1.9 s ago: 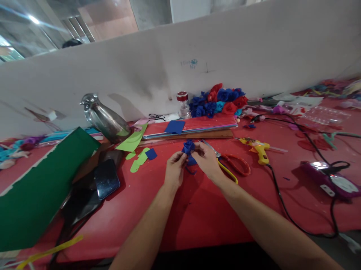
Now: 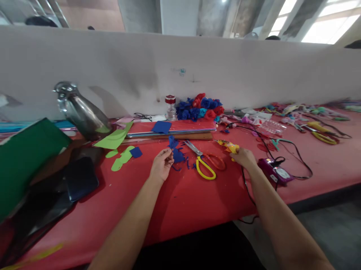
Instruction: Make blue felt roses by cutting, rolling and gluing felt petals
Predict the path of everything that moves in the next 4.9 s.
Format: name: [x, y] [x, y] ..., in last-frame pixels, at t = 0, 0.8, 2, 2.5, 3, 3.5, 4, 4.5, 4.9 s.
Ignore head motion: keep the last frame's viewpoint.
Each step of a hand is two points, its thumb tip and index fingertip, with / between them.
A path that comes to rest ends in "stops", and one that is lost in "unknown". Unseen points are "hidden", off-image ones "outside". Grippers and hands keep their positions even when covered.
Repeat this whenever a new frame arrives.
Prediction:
yellow hot glue gun: [232, 149] [196, 146] [194, 146] [212, 140] [237, 150] stops
right hand: [230, 154]/[234, 156] [198, 151]/[198, 160] [192, 152]/[196, 160] [208, 145]/[210, 153] [233, 146]/[238, 150] [175, 151]/[173, 152] [178, 151]/[176, 152] stops

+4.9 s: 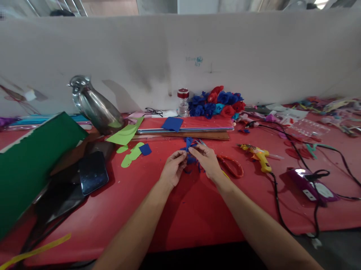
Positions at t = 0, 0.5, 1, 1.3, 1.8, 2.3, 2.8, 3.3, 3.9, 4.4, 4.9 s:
blue felt rose: [188, 143] [189, 143] [190, 147] [193, 152] [199, 155] [188, 147] [185, 148] [167, 136] [174, 138] stops
left hand: [188, 154]/[184, 154] [189, 153]/[186, 154] [188, 155]/[185, 154] [190, 156]/[188, 155] [195, 160]/[191, 162] [189, 156]/[185, 155] [186, 154]/[183, 153] [172, 145]/[167, 147] [177, 148]/[172, 149] stops
right hand: [189, 150]/[188, 152] [188, 152]/[189, 153] [191, 154]/[189, 153] [201, 143]/[195, 148] [203, 138]/[192, 149] [207, 138]/[201, 145] [199, 152]/[195, 151] [193, 161]/[192, 161] [190, 156]/[188, 154] stops

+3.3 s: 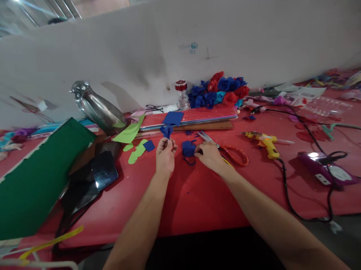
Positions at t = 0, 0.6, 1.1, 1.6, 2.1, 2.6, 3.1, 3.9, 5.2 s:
blue felt rose: [166, 131] [174, 132] [173, 132] [174, 133] [176, 132] [172, 132] [165, 133] [175, 131] [170, 135]
blue felt petal: hidden hidden hidden hidden hidden [179, 141] [179, 141] [179, 141] [188, 143]
left hand: [172, 139]/[168, 142] [177, 141]/[172, 143] [177, 142]/[173, 144] [178, 142]/[173, 144] [179, 143]/[175, 144] [177, 142]/[174, 143] [171, 141]/[169, 144] [182, 140]/[178, 142] [188, 138]/[184, 143]
right hand: [196, 154]/[195, 154] [192, 149]/[190, 147] [189, 149]/[187, 149] [191, 148]/[189, 148] [191, 146]/[189, 146] [190, 145]/[189, 143] [192, 146]/[191, 149] [194, 142]/[192, 143] [192, 143]/[193, 146]

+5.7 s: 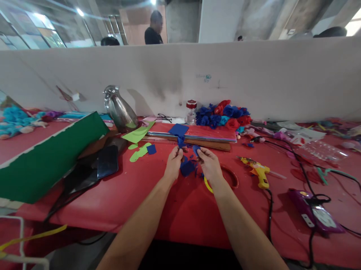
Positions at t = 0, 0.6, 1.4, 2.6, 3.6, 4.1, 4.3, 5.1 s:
blue felt rose: [180, 141] [191, 147] [188, 149] [186, 151] [181, 144] [182, 145] [174, 141] [163, 147]
yellow hot glue gun: [261, 172] [261, 172] [261, 172] [261, 172] [261, 172] [261, 172] [245, 166] [199, 147]
blue felt petal: [196, 150] [199, 148] [198, 148] [196, 148] [197, 151] [195, 158] [195, 158] [168, 162]
left hand: [185, 149]/[186, 150] [190, 154]/[189, 153] [194, 157]/[192, 156] [195, 158]/[192, 158] [187, 151]/[184, 154] [194, 155]/[190, 155] [185, 150]/[180, 150] [170, 160]/[167, 158]
right hand: [197, 151]/[198, 150] [200, 149]/[203, 150] [199, 149]/[198, 150] [195, 150]/[192, 157] [198, 153]/[196, 154] [209, 160]/[207, 160] unknown

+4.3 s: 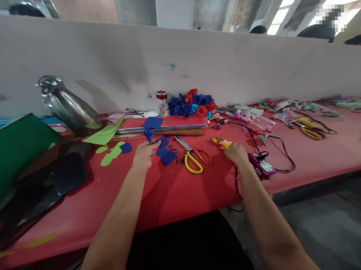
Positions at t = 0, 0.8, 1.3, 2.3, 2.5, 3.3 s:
blue felt rose: [149, 134] [138, 143] [141, 144] [144, 145] stops
yellow hot glue gun: [214, 143] [170, 139] [167, 151] [166, 153] [167, 152] [168, 151]
blue felt petal: [164, 142] [147, 158] stops
left hand: [163, 141]/[157, 143] [149, 155]/[145, 154] [149, 155]/[147, 156] stops

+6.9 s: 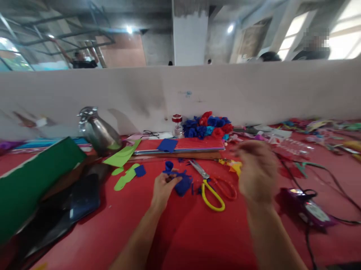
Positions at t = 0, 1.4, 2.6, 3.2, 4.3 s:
blue felt rose: [169, 167] [169, 163] [176, 167] stops
blue felt petal: [174, 175] [186, 166] [185, 169] stops
left hand: [180, 177]/[177, 173] [174, 171]/[173, 176] [179, 175]/[177, 180] stops
right hand: [219, 155]/[216, 152] [188, 165]/[189, 166] [188, 167]/[188, 169] [188, 166]/[187, 168] [184, 170]/[184, 169]

